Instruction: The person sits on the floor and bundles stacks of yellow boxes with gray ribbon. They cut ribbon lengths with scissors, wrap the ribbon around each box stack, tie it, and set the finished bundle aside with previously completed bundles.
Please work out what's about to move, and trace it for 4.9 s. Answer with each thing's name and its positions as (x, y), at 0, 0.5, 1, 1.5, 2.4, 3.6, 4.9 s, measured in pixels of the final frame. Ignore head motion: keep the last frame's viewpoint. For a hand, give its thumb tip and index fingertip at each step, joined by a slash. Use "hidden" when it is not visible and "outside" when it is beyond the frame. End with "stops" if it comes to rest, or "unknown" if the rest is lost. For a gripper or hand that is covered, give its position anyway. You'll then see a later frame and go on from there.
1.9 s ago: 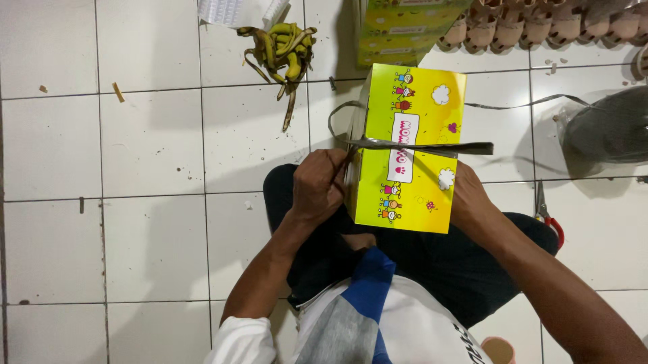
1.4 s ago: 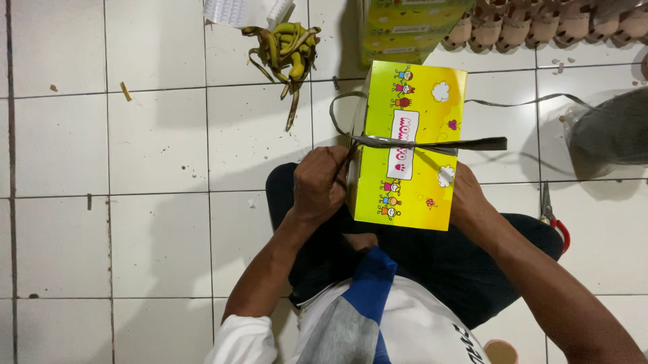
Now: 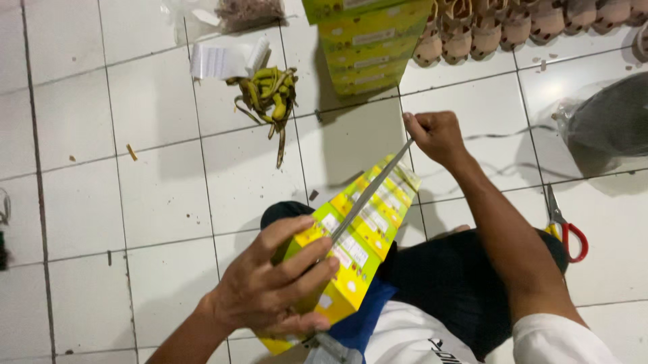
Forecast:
stack of yellow boxes: (342, 248) (335, 235) (301, 221) (285, 205) (439, 152) (419, 150) (422, 158)
red and yellow scissors: (562, 226) (562, 226) (562, 226) (562, 226) (562, 226) outside (576, 203)
gray ribbon length: (367, 194) (348, 224) (324, 229) (240, 219) (547, 117) (404, 145) (399, 150)
left hand: (332, 323)/(332, 261) (296, 296)/(292, 284) (247, 254)/(221, 216) (225, 172)/(216, 165) (466, 155)/(437, 102) (340, 170)/(330, 169) (360, 176)/(342, 145)
right hand: (405, 114)/(418, 135) (401, 143)/(409, 163) (375, 171)/(376, 168) (361, 181)/(359, 181) (510, 104)/(502, 56) (628, 199)/(628, 203) (551, 212)/(537, 202)

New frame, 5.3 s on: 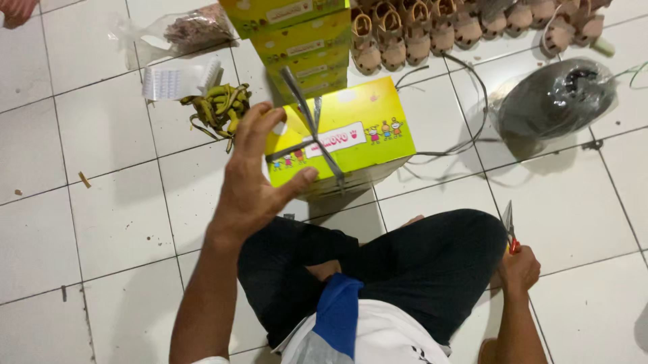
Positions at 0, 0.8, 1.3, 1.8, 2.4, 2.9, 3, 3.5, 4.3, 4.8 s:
stack of yellow boxes: (339, 140) (337, 144) (339, 147) (328, 150) (335, 148) (338, 146) (335, 143) (345, 138) (360, 272) (359, 115)
gray ribbon length: (316, 140) (322, 153) (316, 142) (313, 125) (309, 118) (321, 131) (312, 123) (324, 107) (344, 265) (351, 106)
left hand: (316, 173)/(280, 112) (311, 181)/(280, 115) (316, 172)/(286, 109) (290, 143)/(283, 96) (294, 127)/(284, 89) (287, 129)/(267, 87) (277, 141)/(263, 102) (291, 123)/(291, 96) (354, 196)/(378, 189) (342, 163)/(328, 59)
right hand: (505, 236)/(513, 245) (396, 167)/(402, 168) (445, 73)/(422, 98) (335, 126)/(326, 105) (332, 145)/(319, 126) (329, 145)/(336, 130) (325, 133)/(329, 119) (327, 109)/(326, 105) (360, 286)/(364, 278) (373, 131)/(373, 121)

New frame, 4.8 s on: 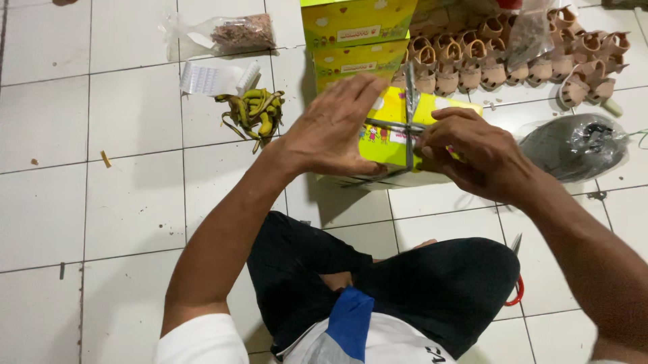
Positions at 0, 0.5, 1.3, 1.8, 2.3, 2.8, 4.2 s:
stack of yellow boxes: (410, 136) (383, 132) (369, 134) stops
gray ribbon length: (409, 127) (385, 121) (377, 120) (372, 112) (377, 116) (374, 115) (361, 106)
left hand: (386, 178)/(389, 83) (359, 176)/(346, 76) (362, 128)/(364, 119) (369, 123)/(363, 111) (369, 121)/(363, 115) (362, 116)/(361, 110) (365, 122)/(366, 116)
right hand: (426, 153)/(427, 144) (418, 121)/(427, 129) (398, 118)/(397, 106) (382, 90)/(375, 81) (391, 105)/(383, 95) (387, 122)/(384, 110) (371, 94)/(369, 90)

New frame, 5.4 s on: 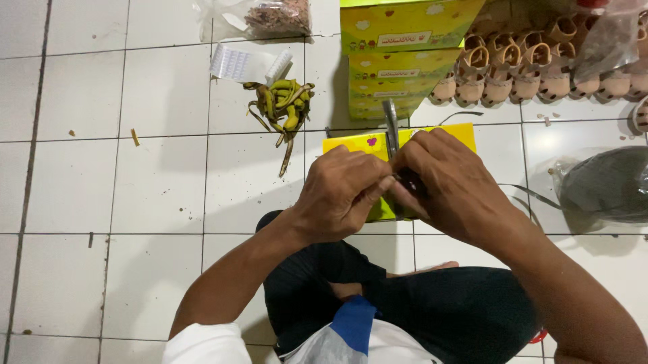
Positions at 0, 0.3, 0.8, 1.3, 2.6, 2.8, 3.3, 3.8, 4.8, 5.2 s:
stack of yellow boxes: (399, 170) (399, 158) (444, 148) (434, 145) (298, 154) (209, 165) (171, 176) (169, 176) (168, 185) (168, 185)
gray ribbon length: (397, 174) (395, 159) (480, 138) (475, 118) (286, 152) (196, 173) (157, 178) (154, 179) (159, 181) (159, 181)
gray ribbon length: (516, 187) (516, 187) (516, 187) (516, 187) (516, 187) (516, 187) (516, 187) (516, 187) (516, 187) (510, 199)
left hand: (387, 181)/(381, 182) (381, 161)/(374, 157) (432, 177)/(413, 83) (474, 173)/(431, 77) (269, 140)/(227, 111) (146, 195)/(129, 190) (136, 231)/(127, 237) (216, 189)/(202, 168) (326, 198)/(321, 182) (402, 217)/(407, 196)
right hand: (388, 190)/(404, 175) (388, 171)/(405, 152) (483, 124)/(498, 110) (533, 81)/(516, 82) (369, 188)/(380, 148) (371, 187)/(379, 153) (334, 190)/(335, 171) (340, 192)/(343, 178) (519, 196)/(527, 174) (487, 217)/(487, 216)

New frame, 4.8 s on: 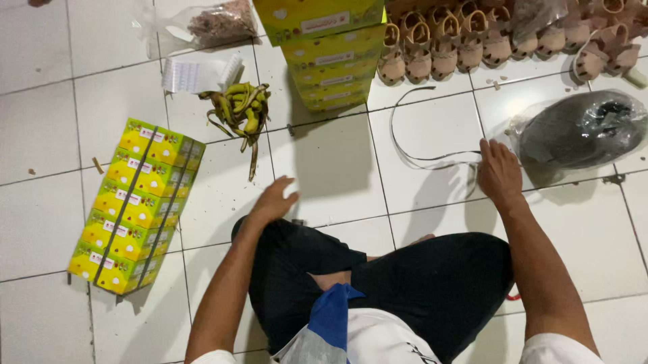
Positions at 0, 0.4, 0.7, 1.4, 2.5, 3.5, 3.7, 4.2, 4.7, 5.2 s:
stack of yellow boxes: (326, 51) (326, 51) (326, 51) (326, 51) (367, 12) (366, 69) (364, 75) (363, 134) (352, 146) (352, 146)
gray ribbon length: (420, 159) (425, 157) (373, 196) (288, 173) (309, 175) (309, 175) (309, 175) (309, 175) (281, 180) (425, 207)
left hand: (297, 194)/(292, 180) (370, 199)/(372, 178) (343, 194)/(345, 188) (280, 172)/(278, 176) (321, 94)/(322, 89) (321, 99)/(334, 106) (320, 106)/(341, 109) (324, 155)/(338, 149) (324, 198)/(320, 184) (331, 181)/(326, 186)
right hand: (478, 162)/(481, 139) (452, 186)/(453, 185) (403, 195)/(401, 189) (402, 169)/(406, 165) (392, 73)/(383, 82) (370, 124)/(367, 122) (365, 122)/(362, 120) (381, 154)/(375, 149) (378, 166)/(373, 164) (364, 172)/(366, 172)

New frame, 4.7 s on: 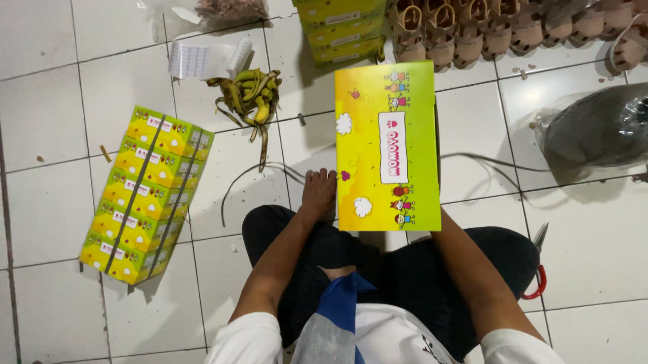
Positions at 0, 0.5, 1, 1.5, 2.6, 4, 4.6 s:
gray ribbon length: (294, 174) (444, 205) (316, 166) (305, 218) (282, 192) (307, 185) (266, 252)
left hand: (336, 190)/(331, 176) (343, 173)/(337, 178) (292, 161)/(287, 160) (340, 118)/(333, 118) (337, 137)/(336, 134) (351, 113)/(347, 106) (359, 105)/(363, 97)
right hand: (394, 159)/(388, 156) (378, 164)/(380, 164) (449, 141)/(458, 136) (441, 102)/(460, 81) (392, 130)/(432, 115) (381, 132)/(418, 104) (426, 80)/(429, 67)

